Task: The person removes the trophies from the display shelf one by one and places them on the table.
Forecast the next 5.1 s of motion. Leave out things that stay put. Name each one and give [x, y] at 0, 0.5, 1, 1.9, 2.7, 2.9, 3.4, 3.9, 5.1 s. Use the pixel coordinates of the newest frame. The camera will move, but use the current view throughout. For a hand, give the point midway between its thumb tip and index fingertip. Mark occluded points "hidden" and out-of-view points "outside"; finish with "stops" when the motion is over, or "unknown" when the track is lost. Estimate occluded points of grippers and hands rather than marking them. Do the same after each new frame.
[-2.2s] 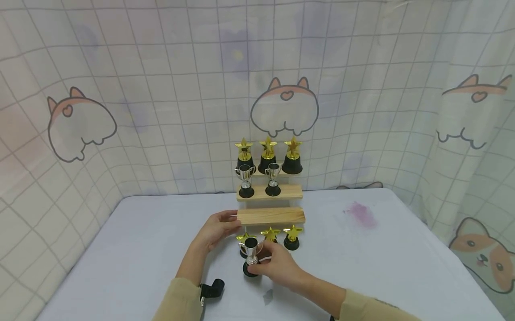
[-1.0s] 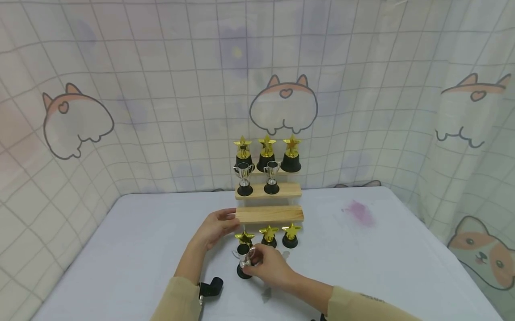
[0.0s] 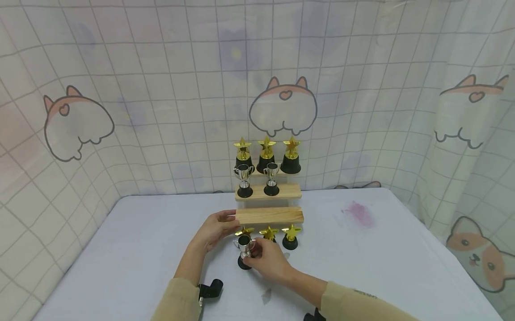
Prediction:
right hand: [245, 252] [246, 249] [255, 249] [276, 204] [276, 183] [273, 183] [271, 181] [269, 182] [275, 188]

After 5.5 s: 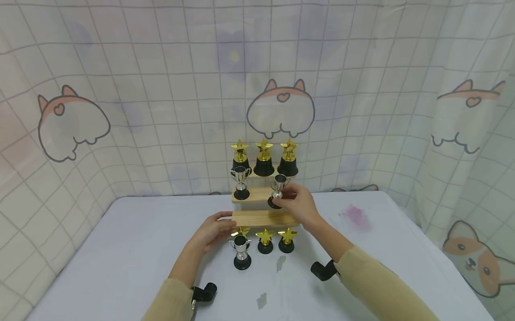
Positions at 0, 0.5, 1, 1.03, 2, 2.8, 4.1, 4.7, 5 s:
silver cup trophy with black base: [278, 191] [278, 204] [277, 219] [277, 219] [271, 248] [266, 257] [265, 254] stops
right hand: [275, 195] [275, 207] [273, 222] [273, 223] [268, 251] [264, 259] [264, 255] [265, 252] [269, 251]

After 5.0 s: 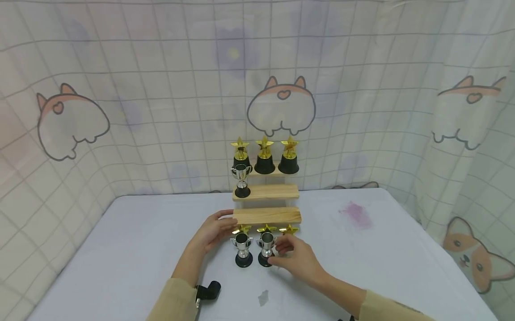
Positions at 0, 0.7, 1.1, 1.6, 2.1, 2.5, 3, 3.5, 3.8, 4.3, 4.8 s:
right hand: [270, 248] [288, 239] [291, 229] [281, 215] [269, 196] [261, 190] [253, 185] [248, 184] [243, 184] stops

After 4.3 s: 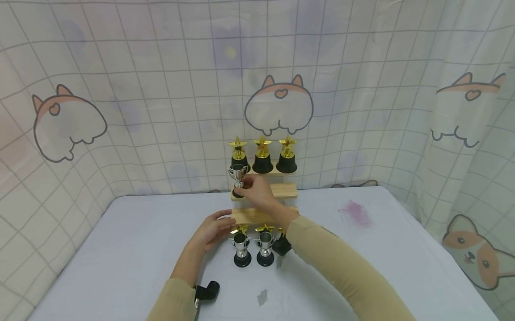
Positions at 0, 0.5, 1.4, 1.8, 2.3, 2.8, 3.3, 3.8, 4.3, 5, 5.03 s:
silver cup trophy with black base: [238, 181] [238, 181] [243, 183] [248, 183] [252, 189] [261, 199] [270, 203] [282, 210] [292, 217] [298, 234] [298, 235]
right hand: [238, 185] [238, 186] [243, 188] [247, 187] [252, 193] [259, 203] [267, 208] [278, 213] [289, 222] [293, 236] [293, 237]

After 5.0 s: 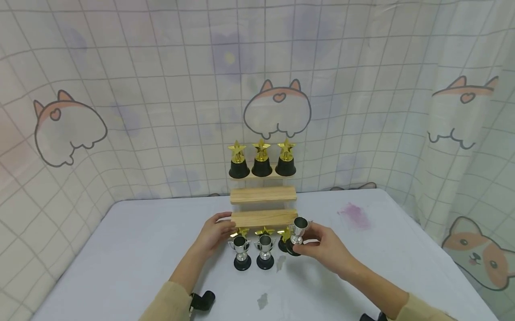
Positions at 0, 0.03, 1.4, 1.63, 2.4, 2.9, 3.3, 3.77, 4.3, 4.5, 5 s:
silver cup trophy with black base: [298, 236] [298, 237] [289, 253] stops
right hand: [292, 238] [292, 239] [288, 255] [287, 255] [291, 253] [305, 227] [305, 205] [299, 184] [294, 166] [292, 163] [288, 159]

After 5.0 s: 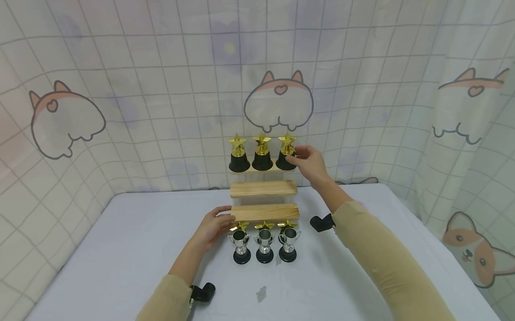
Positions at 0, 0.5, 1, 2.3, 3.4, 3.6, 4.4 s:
gold star trophy with black base: [286, 153] [284, 154] [285, 154] [291, 166] [287, 189] [286, 195] [284, 219]
right hand: [289, 153] [283, 151] [284, 152] [289, 166] [285, 188] [284, 193] [281, 216]

